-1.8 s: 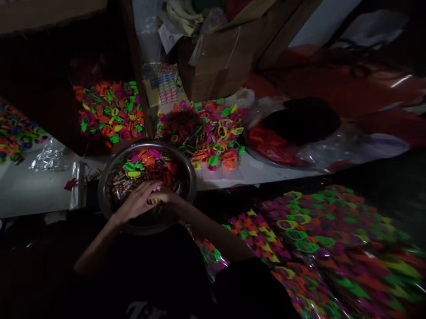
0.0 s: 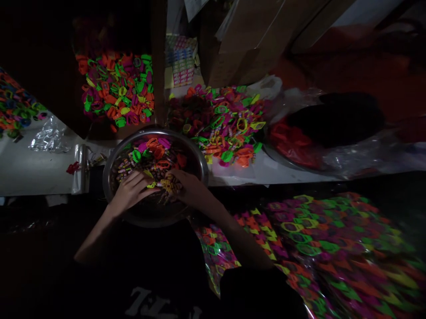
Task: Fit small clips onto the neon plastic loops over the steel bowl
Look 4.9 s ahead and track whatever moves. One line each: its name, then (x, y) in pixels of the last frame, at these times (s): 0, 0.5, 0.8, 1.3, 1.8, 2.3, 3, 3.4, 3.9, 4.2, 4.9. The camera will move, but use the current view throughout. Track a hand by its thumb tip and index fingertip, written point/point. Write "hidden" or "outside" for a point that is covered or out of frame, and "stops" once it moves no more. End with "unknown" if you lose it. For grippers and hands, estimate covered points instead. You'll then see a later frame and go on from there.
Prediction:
yellow plastic loop: (152, 185) (157, 191) (150, 191) (141, 195) (182, 148) hidden hidden hidden hidden hidden hidden
green plastic loop: (146, 153) (146, 153) (146, 153) (146, 153) (146, 153) (146, 153) (152, 178) (152, 181) (154, 183) (154, 184) (154, 188)
bunch of small clips: (170, 183) (172, 182) (172, 185) (174, 188) (224, 159) (195, 176) (172, 179) (169, 181) hidden hidden hidden
left hand: (156, 191)/(154, 184) (157, 194)/(153, 192) (155, 195)/(150, 191) (152, 195)/(150, 192) (130, 172)/(132, 171) (136, 165)/(136, 156) (159, 183)/(154, 174) (159, 182)/(157, 175) (157, 181)/(158, 176) (158, 186)/(156, 184) (159, 190)/(160, 183)
right hand: (171, 192)/(162, 175) (165, 192)/(162, 179) (169, 194)/(163, 179) (167, 195)/(168, 184) (204, 161)/(215, 159) (191, 180)/(190, 169) (172, 184)/(165, 171) (172, 185)/(162, 175) (164, 187)/(162, 180) (164, 195)/(162, 189) (172, 194)/(166, 188)

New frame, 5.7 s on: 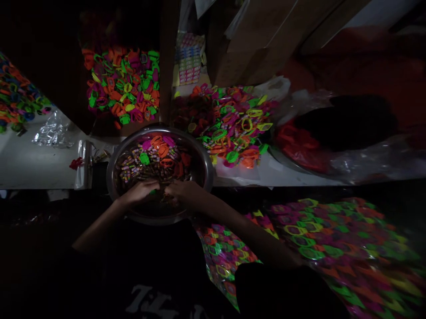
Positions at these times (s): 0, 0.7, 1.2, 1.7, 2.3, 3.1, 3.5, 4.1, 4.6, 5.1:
green plastic loop: (154, 192) hidden hidden (197, 141) hidden hidden hidden hidden hidden hidden
green plastic loop: (144, 158) (144, 158) (144, 158) (144, 158) (147, 166) (159, 179) (165, 189) (172, 191) (177, 192) hidden
bunch of small clips: hidden hidden hidden (233, 149) (187, 178) (176, 185) (180, 186) (181, 188) (194, 192) (203, 167)
left hand: (160, 193)/(161, 194) (152, 190)/(163, 189) (169, 197)/(169, 197) (145, 162)/(145, 157) (144, 164)/(143, 162) (164, 185)/(159, 177) (164, 189)/(163, 186) (163, 191)/(167, 190) (165, 181)/(166, 171) (167, 165)/(170, 164)
right hand: (173, 196)/(167, 196) (172, 200)/(168, 195) (184, 201)/(176, 197) (223, 157)/(222, 156) (177, 187)/(174, 179) (179, 189)/(168, 179) (175, 195)/(171, 185) (174, 197)/(171, 187) (190, 195)/(184, 190) (197, 171)/(197, 165)

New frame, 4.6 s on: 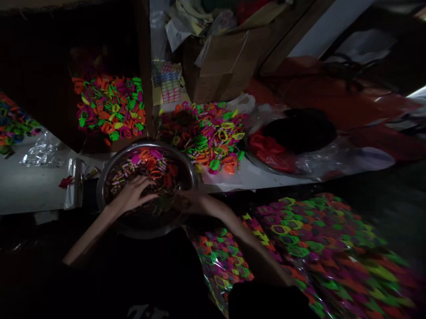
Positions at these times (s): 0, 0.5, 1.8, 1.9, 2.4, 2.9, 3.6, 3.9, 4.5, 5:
orange plastic loop: hidden (157, 170) (154, 186) (154, 187) (154, 188) (151, 187) (151, 192) (151, 191) hidden hidden
bunch of small clips: (182, 202) (189, 177) (172, 189) (171, 189) (173, 190) (172, 199) (175, 200) (175, 197) (174, 205) (205, 178)
left hand: (154, 194)/(155, 184) (156, 178)/(159, 176) (160, 189)/(154, 184) (160, 190)/(154, 185) (156, 192)/(151, 192) (155, 191)/(151, 190) (148, 197)/(153, 199) (148, 199)/(160, 197) (154, 200)/(157, 199) (153, 177)/(155, 172)
right hand: (179, 205)/(173, 201) (183, 182)/(183, 176) (167, 193)/(162, 183) (167, 193)/(162, 184) (164, 195)/(161, 191) (163, 201)/(159, 190) (165, 205)/(160, 198) (163, 201)/(161, 198) (172, 211)/(162, 201) (193, 182)/(191, 181)

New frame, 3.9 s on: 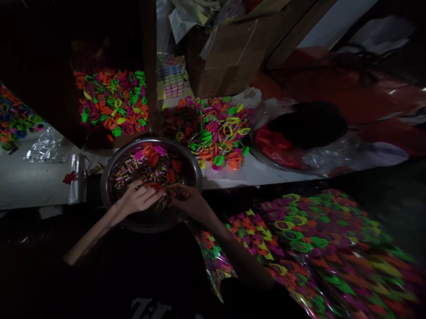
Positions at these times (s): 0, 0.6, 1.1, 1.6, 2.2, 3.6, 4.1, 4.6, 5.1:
orange plastic loop: hidden hidden hidden (154, 159) (155, 163) (157, 188) (157, 187) (158, 195) (169, 183)
bunch of small clips: (179, 192) (178, 201) (210, 174) (211, 153) (211, 156) (179, 187) (175, 189) (171, 199) (193, 183)
left hand: (152, 194)/(164, 193) (157, 195)/(160, 195) (156, 173)/(158, 168) (155, 164)/(153, 165) (158, 167)/(155, 169) (161, 190)/(160, 185) (160, 190)/(155, 187) (157, 194)/(155, 194) (159, 183)/(160, 182)
right hand: (168, 197)/(165, 193) (176, 206)/(166, 197) (197, 178)/(195, 177) (202, 150)/(207, 145) (206, 150)/(210, 148) (169, 189)/(165, 183) (167, 188)/(163, 183) (167, 200)/(159, 193) (187, 184)/(181, 182)

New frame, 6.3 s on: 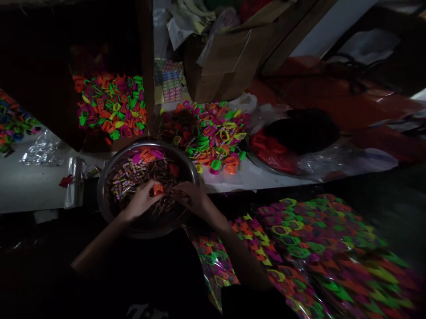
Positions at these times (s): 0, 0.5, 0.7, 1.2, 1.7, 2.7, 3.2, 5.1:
orange plastic loop: (158, 189) (159, 194) (161, 197) (159, 201) (157, 205) hidden hidden hidden
magenta plastic loop: (137, 158) (137, 158) (137, 158) (137, 158) (137, 158) (153, 181) (152, 186) hidden
bunch of small clips: (180, 195) (180, 197) (180, 200) (178, 201) (176, 200) (175, 188) (171, 193) hidden
left hand: (163, 193)/(162, 186) (160, 195)/(162, 190) (162, 202)/(163, 197) (160, 202)/(158, 202) (159, 205)/(158, 204) (153, 185)/(150, 183) (155, 197)/(150, 191) (147, 166)/(147, 163)
right hand: (176, 196)/(170, 190) (173, 201)/(169, 195) (174, 202)/(171, 198) (169, 204)/(168, 203) (166, 205)/(164, 202) (169, 191)/(165, 183) (167, 199)/(159, 188) unknown

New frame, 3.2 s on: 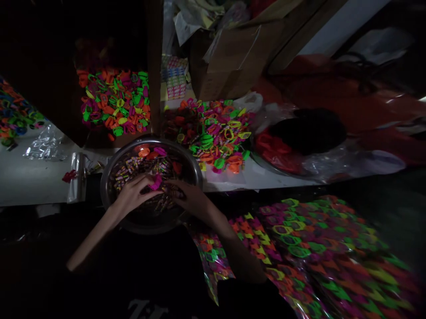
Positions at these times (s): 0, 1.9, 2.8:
orange plastic loop: (144, 152) (144, 152) (152, 176)
bunch of small clips: (174, 191) hidden (176, 176)
left hand: (159, 193)/(154, 188) (150, 163)/(150, 160) (161, 178)/(155, 174)

